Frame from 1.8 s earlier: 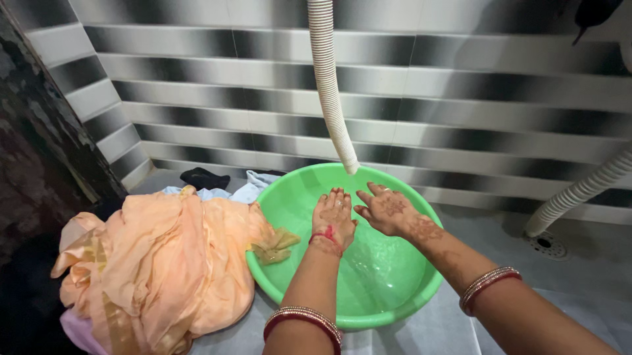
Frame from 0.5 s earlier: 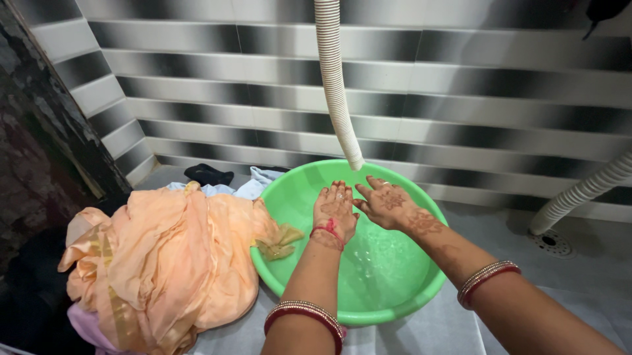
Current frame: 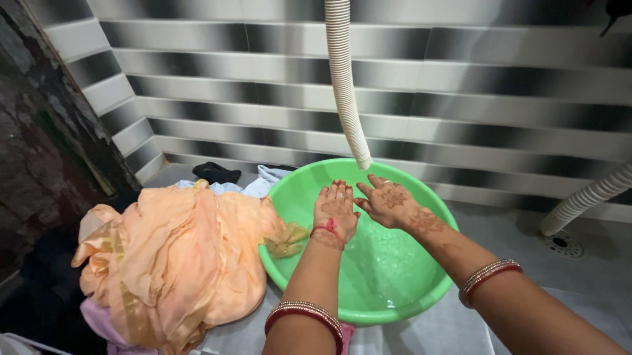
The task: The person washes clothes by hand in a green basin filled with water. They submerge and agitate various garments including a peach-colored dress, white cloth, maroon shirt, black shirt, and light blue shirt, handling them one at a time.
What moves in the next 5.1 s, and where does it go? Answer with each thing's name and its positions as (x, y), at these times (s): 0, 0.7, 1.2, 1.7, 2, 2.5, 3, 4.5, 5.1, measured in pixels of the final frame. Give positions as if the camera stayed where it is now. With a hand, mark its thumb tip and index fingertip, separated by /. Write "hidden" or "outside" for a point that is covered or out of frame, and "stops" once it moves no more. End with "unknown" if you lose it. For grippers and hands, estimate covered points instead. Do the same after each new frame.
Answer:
peach dress with gold trim: (180, 261) (180, 261) (171, 259) (237, 176) (294, 241) (283, 244) (281, 258) (355, 235) (349, 248)
left hand: (358, 211)/(348, 184) (207, 245)/(188, 213) (211, 232)/(199, 238) (340, 64)/(326, 39) (380, 160)/(388, 140) (323, 250)/(320, 221) (325, 272)/(325, 253) (352, 194)/(338, 183) (339, 264)/(330, 232)
right hand: (358, 201)/(362, 183) (255, 260)/(247, 206) (215, 245)/(208, 223) (356, 54)/(365, 41) (386, 147)/(384, 133) (361, 273)/(356, 231) (355, 288)/(346, 259) (411, 195)/(407, 177) (359, 250)/(349, 217)

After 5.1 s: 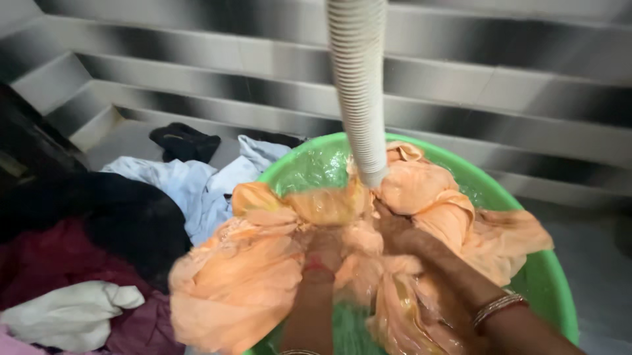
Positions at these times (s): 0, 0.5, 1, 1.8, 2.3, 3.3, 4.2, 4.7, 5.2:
peach dress with gold trim: (360, 247) (365, 257) (361, 288) (388, 251) (389, 296) (353, 278) (357, 300) (363, 274) (386, 345)
left hand: (346, 270)/(336, 224) (341, 267)/(330, 244) (289, 254)/(288, 246) (384, 268)/(373, 243) (340, 266)/(333, 261) (336, 290)/(331, 227) (345, 285)/(343, 230) (341, 281)/(340, 247) (344, 251)/(342, 225)
right hand: (374, 257)/(364, 207) (368, 284)/(362, 250) outside/(384, 271) (404, 257)/(396, 223) (419, 301)/(392, 265) (377, 276)/(365, 220) (375, 316)/(364, 275) (392, 278)/(406, 218) (437, 273)/(445, 241)

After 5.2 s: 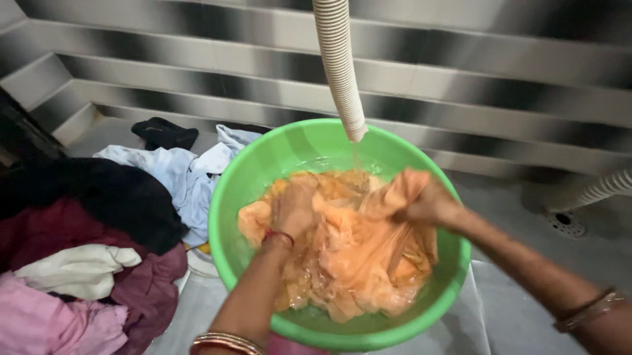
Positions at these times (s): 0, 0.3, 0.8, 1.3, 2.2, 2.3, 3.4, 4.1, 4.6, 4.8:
peach dress with gold trim: (351, 245) (357, 225) (327, 236) (333, 248) stops
white cloth: (79, 270) (79, 270) (79, 270) (54, 282) (243, 90) (261, 112) (350, 143) (367, 141) (343, 130) (359, 137)
left hand: (317, 212)/(315, 191) (322, 176)/(323, 161) (314, 256)/(312, 212) (120, 239)/(98, 229) (205, 91)/(182, 112) (220, 92)/(178, 94) (264, 11)/(254, 18) (326, 108)/(297, 96) (299, 133)/(294, 111) (258, 120)/(265, 99)
right hand: (391, 219)/(395, 194) (424, 166)/(435, 149) (349, 263)/(355, 227) (312, 211)/(307, 179) (324, 76)/(336, 69) (328, 69)/(338, 58) (420, 91)/(440, 71) outside (453, 31)/(444, 9) (450, 70)/(435, 56)

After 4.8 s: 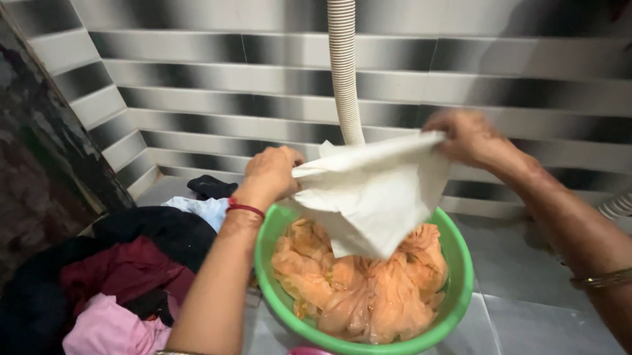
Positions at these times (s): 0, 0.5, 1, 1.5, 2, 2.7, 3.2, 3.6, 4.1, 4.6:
peach dress with gold trim: (360, 281) (360, 281) (360, 281) (360, 281) (360, 281) (360, 281) (367, 264) (355, 267) (356, 292) (356, 292)
white cloth: (373, 192) (373, 188) (407, 206) (367, 190) (371, 199) (342, 252) (321, 264) (299, 274) (293, 280) (293, 280)
light pink garment: (114, 329) (114, 329) (114, 329) (114, 329) (114, 329) (114, 329) (114, 329) (114, 329) (114, 329) outside
left hand: (301, 182)/(306, 167) (340, 182)/(329, 182) (397, 214)/(365, 166) (333, 186)/(315, 171) (346, 170)/(350, 177) (339, 297)/(340, 242) (335, 303)/(331, 266) (332, 300)/(329, 280) (188, 278)/(182, 273) (123, 318)/(112, 316)
right hand: (439, 143)/(428, 134) (440, 124)/(433, 125) (411, 141)/(415, 149) (456, 148)/(460, 131) (400, 174)/(397, 176) (388, 266)/(373, 245) (361, 297)/(347, 266) (361, 310)/(343, 285) (302, 240)/(292, 230) (175, 310)/(170, 296)

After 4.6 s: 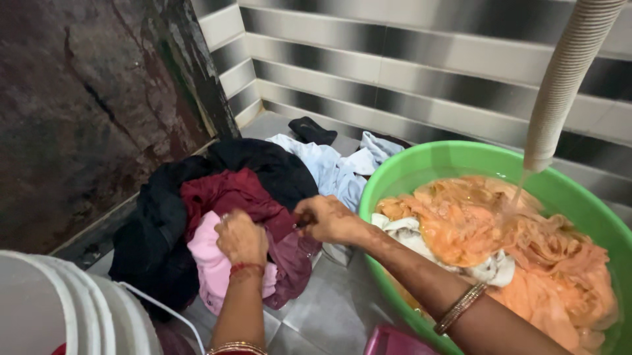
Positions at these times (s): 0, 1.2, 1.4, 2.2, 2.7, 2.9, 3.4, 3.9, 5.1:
light pink garment: (219, 261) outside (624, 263) (496, 250) (546, 250) (589, 215) outside stops
maroon shirt: (235, 197) (235, 197) (235, 197) (235, 197) (235, 197) (235, 197) (235, 197) (243, 194) outside
left hand: (250, 225)/(242, 220) outside (483, 142)/(472, 138) (481, 287)/(475, 233) (479, 245)/(465, 225) (525, 207)/(511, 182) (310, 213)/(306, 213) (258, 194)/(254, 200) outside
right hand: (301, 233)/(297, 219) outside outside (501, 285)/(481, 249) (580, 225)/(560, 180) (625, 193)/(610, 155) (458, 210)/(453, 191) (357, 220)/(354, 203) outside

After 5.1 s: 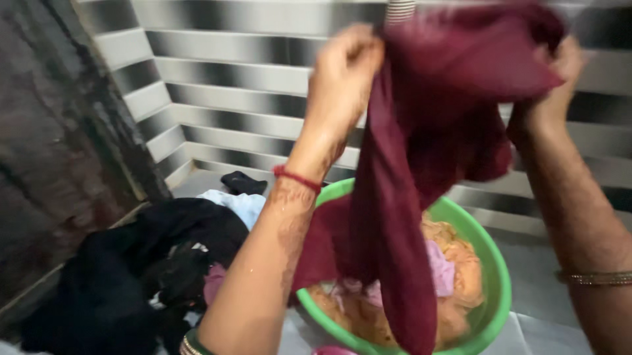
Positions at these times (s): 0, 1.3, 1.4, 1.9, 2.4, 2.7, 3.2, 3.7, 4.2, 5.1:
maroon shirt: (425, 148) (368, 264) (368, 258) (403, 239) (387, 228) (392, 228) (394, 248) (397, 254) (397, 256) (390, 258)
left hand: (373, 53)/(376, 59) (370, 299)/(372, 262) (377, 284)/(375, 260) (414, 190)/(413, 192) (407, 150)/(405, 168) (385, 192)/(378, 183) (397, 208)/(387, 201) (392, 213)/(392, 213) (399, 204)/(388, 212) (428, 227)/(416, 209)
right hand: (530, 54)/(518, 53) (421, 275)/(417, 263) (427, 270)/(419, 257) (463, 170)/(465, 153) (419, 203)/(409, 193) (467, 153)/(452, 150) (436, 187)/(426, 191) (434, 203)/(422, 201) (426, 197)/(422, 180) (431, 240)/(410, 196)

